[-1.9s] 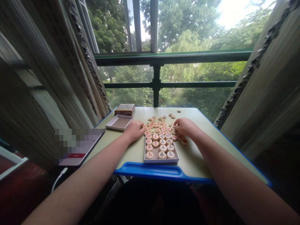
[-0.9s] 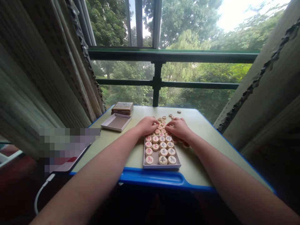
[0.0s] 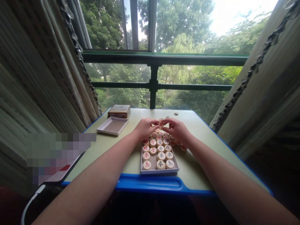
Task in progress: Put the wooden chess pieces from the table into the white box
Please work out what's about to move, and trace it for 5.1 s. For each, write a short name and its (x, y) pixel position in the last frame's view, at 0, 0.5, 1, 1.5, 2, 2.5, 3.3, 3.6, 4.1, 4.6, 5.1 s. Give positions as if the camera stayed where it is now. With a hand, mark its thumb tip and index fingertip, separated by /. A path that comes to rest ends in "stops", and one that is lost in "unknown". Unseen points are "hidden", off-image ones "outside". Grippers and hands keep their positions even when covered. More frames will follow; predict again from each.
left hand: (160, 127)/(162, 123) (154, 129)/(157, 130) (153, 130)/(157, 131) (155, 130)/(155, 131) (155, 130)/(155, 129) (153, 128)/(155, 128) (155, 134)/(155, 132) (160, 136)/(159, 132) (158, 134)/(158, 131) (157, 130)/(155, 129) (156, 133)/(157, 132)
right hand: (163, 128)/(161, 122) (164, 130)/(165, 127) (163, 130)/(164, 130) (165, 130)/(165, 129) (162, 129)/(165, 132) (168, 128)/(166, 128) (168, 137)/(165, 136) (169, 135)/(166, 134) (172, 140)/(168, 137) (168, 135)/(165, 134) (162, 131)/(160, 132)

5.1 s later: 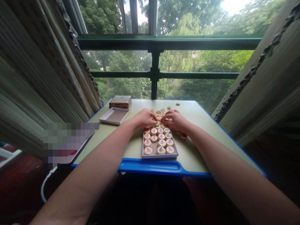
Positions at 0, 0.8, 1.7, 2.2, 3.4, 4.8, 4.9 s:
left hand: (157, 122)/(158, 122) (148, 115)/(152, 113) (142, 116)/(147, 116) (141, 116)/(145, 116) (148, 122)/(144, 122) (143, 126)/(142, 123) (144, 125)/(141, 123)
right hand: (163, 120)/(161, 121) (163, 120)/(163, 115) (155, 118)/(151, 118) (150, 118)/(147, 118) (153, 117)/(148, 118) (149, 125)/(148, 121) (149, 125)/(148, 122)

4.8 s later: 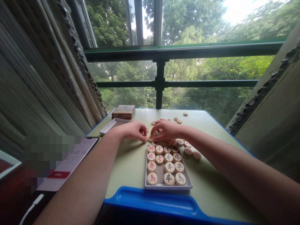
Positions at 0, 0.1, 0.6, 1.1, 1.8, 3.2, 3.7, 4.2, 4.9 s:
left hand: (146, 142)/(145, 138) (147, 141)/(144, 137) (150, 142)/(147, 136) (150, 133)/(151, 132) (158, 132)/(158, 133) (167, 136)/(166, 141) (162, 136)/(164, 136) (162, 136)/(163, 135) (166, 136)/(163, 139)
right hand: (154, 141)/(151, 136) (152, 141)/(151, 136) (159, 136)/(155, 136) (163, 132)/(159, 130) (166, 129)/(162, 128) (176, 130)/(173, 128) (173, 139)/(170, 138) (171, 139)/(170, 139) (173, 138)/(171, 136)

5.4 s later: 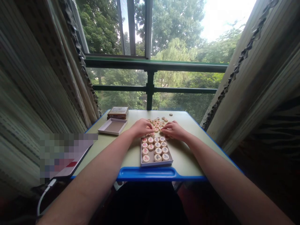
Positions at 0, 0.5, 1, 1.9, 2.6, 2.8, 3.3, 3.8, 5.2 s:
left hand: (155, 131)/(153, 131) (153, 132)/(155, 130) (151, 129)/(153, 129) (153, 131)/(154, 131) (155, 132)/(155, 131) (152, 128)/(153, 128) (146, 125)/(153, 125) (147, 128)/(153, 128) (155, 132)/(158, 132)
right hand: (161, 130)/(161, 131) (163, 132)/(160, 131) (160, 131)/(159, 131) (162, 132)/(161, 132) (161, 133)/(160, 132) (162, 131)/(161, 129) (160, 131)/(162, 131) (172, 125)/(171, 125) (170, 138)/(166, 130)

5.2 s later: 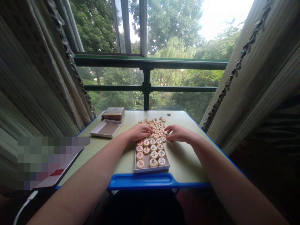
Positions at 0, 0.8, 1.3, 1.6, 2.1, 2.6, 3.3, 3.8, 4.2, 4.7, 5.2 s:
round wooden chess piece: hidden hidden hidden hidden hidden hidden hidden hidden (159, 120) (154, 120) (151, 120)
left hand: (151, 134)/(154, 133) (147, 128)/(151, 128) (150, 128)/(153, 128) (150, 128)/(153, 128) (149, 126)/(151, 127) (148, 127)/(151, 128) (148, 127)/(151, 128) (149, 127)/(152, 127) (148, 126)/(151, 126) (150, 125)/(151, 121) (150, 122)/(151, 118)
right hand: (168, 140)/(164, 131) (167, 127)/(164, 123) (168, 122)/(165, 120) (164, 119)/(163, 120) (158, 121)/(157, 121) (157, 121)/(154, 121) (165, 120)/(160, 119) (159, 121)/(157, 122) (158, 120)/(157, 120) (154, 120)/(155, 120) (151, 123)/(152, 121)

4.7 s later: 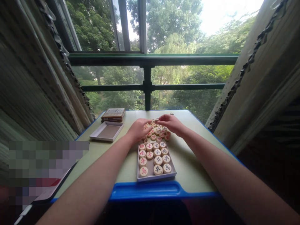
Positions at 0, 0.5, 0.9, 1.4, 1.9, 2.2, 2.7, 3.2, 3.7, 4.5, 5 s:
round wooden chess piece: (157, 121) (153, 122) (153, 123) (152, 129) (152, 131) (152, 131) hidden hidden hidden hidden hidden
left hand: (153, 127)/(153, 122) (152, 124)/(153, 119) (151, 124)/(153, 121) (148, 129)/(152, 128) (147, 128)/(152, 128) (147, 129)/(152, 129) (148, 130)/(153, 130) (142, 128)/(147, 129) stops
right hand: (156, 122)/(158, 122) (154, 125)/(154, 122) (154, 127)/(153, 123) (156, 127)/(157, 125) (155, 128)/(156, 127) (154, 128)/(156, 127) (157, 127)/(157, 127) (153, 131)/(152, 129) (154, 131)/(153, 130) (151, 131)/(150, 130) (150, 132)/(150, 132)

